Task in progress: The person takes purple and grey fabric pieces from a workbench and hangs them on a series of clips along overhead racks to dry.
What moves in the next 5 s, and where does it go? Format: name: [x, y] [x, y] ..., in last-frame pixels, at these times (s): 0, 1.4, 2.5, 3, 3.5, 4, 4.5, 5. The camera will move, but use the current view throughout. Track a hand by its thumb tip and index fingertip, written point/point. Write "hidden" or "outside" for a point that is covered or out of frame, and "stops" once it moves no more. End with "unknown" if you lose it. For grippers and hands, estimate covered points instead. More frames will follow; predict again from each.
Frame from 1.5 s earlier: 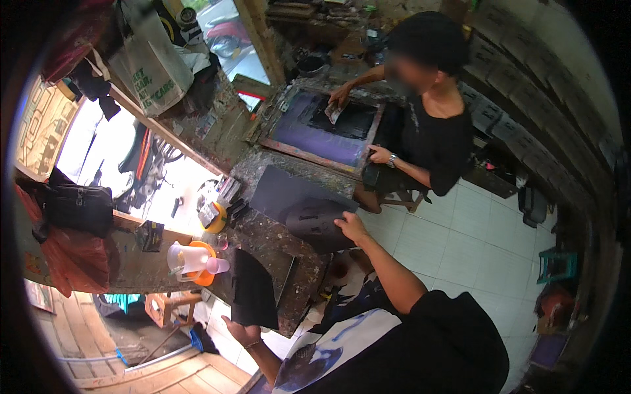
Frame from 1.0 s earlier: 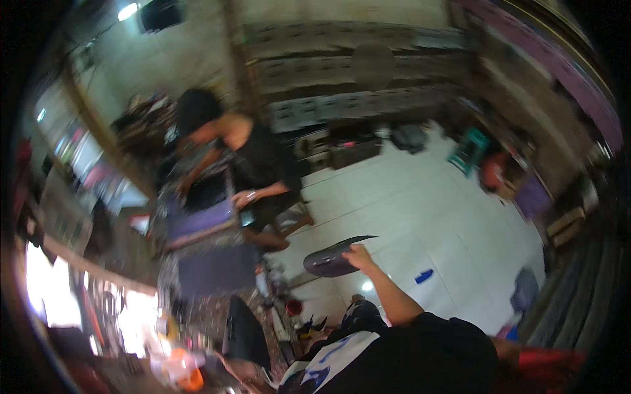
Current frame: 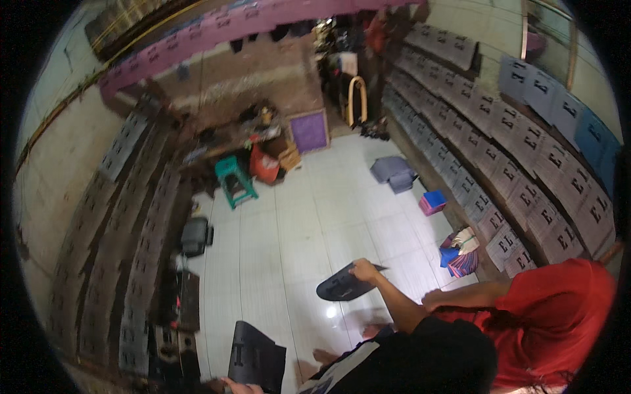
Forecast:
dark grey printed fabric sheet: [344, 285] [187, 111] [166, 21] [155, 47] [137, 58] [105, 84] [96, 90] [96, 93]
dark grey printed fabric sheet: [256, 359] [178, 213] [173, 163] [179, 166] [166, 179] [146, 196] [136, 189] [143, 187]
left hand: [222, 378]/[231, 369] [159, 217]/[165, 216] [161, 161]/[167, 164] [164, 167]/[170, 168] [152, 181]/[157, 181] [133, 199]/[138, 201] [124, 188]/[132, 189] [127, 190]/[132, 194]
right hand: [350, 272]/[355, 271] [192, 96]/[194, 96] [172, 12]/[175, 9] [157, 30]/[160, 25] [142, 39]/[143, 37] [109, 69]/[109, 67] [101, 74]/[100, 71] [146, 168]/[151, 176]

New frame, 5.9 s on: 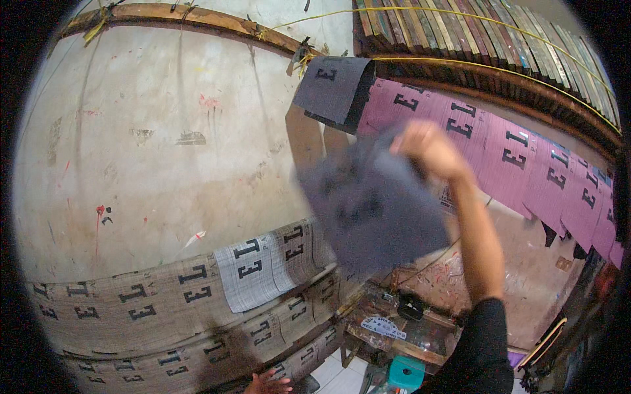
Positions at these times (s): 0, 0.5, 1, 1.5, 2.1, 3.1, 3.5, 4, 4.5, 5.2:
dark grey printed fabric sheet: [373, 202] [395, 98] [398, 100] [388, 104] [357, 100] hidden hidden hidden hidden hidden
left hand: [254, 373]/[276, 370] [246, 379]/[265, 376] [256, 370]/[274, 369] [257, 374]/[269, 374] [253, 393]/[266, 391] outside unknown
right hand: [399, 148]/[402, 154] [428, 56]/[422, 54] [433, 67]/[431, 70] [425, 87]/[426, 94] [420, 172]/[412, 167] outside unknown

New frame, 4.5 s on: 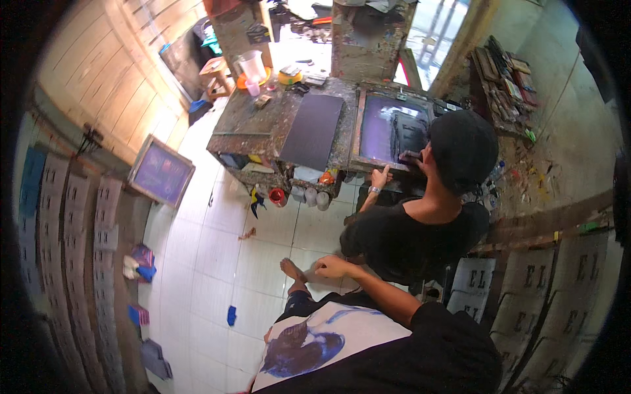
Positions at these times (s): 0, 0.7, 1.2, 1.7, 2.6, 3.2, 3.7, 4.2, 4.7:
dark grey printed fabric sheet: hidden [315, 91] [315, 91] [315, 91] [218, 103] [226, 91] [243, 86] [246, 87] [239, 89]
left hand: [269, 310]/[273, 314] [208, 214]/[212, 218] [198, 201]/[200, 210] [199, 178]/[199, 185] [229, 105]/[239, 109] [207, 71]/[216, 67] [207, 66]/[216, 61] [207, 64]/[215, 57] [201, 62]/[209, 56]
right hand: [317, 272]/[316, 270] [300, 213]/[302, 215] [294, 206]/[301, 212] [283, 185]/[288, 191] [211, 107]/[215, 112] [229, 117]/[232, 116] [258, 112]/[260, 115] [266, 112]/[270, 114] [260, 107]/[266, 108]

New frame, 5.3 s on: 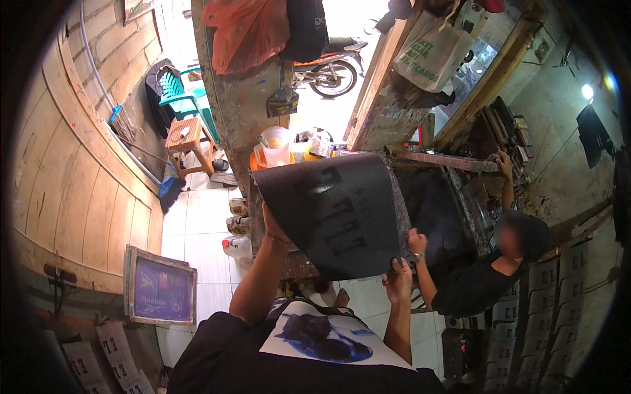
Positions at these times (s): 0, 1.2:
dark grey printed fabric sheet: [333, 214] [295, 252]
left hand: [271, 186]/[293, 174] [260, 225]/[276, 218]
right hand: [396, 260]/[395, 257] [360, 266]/[358, 265]

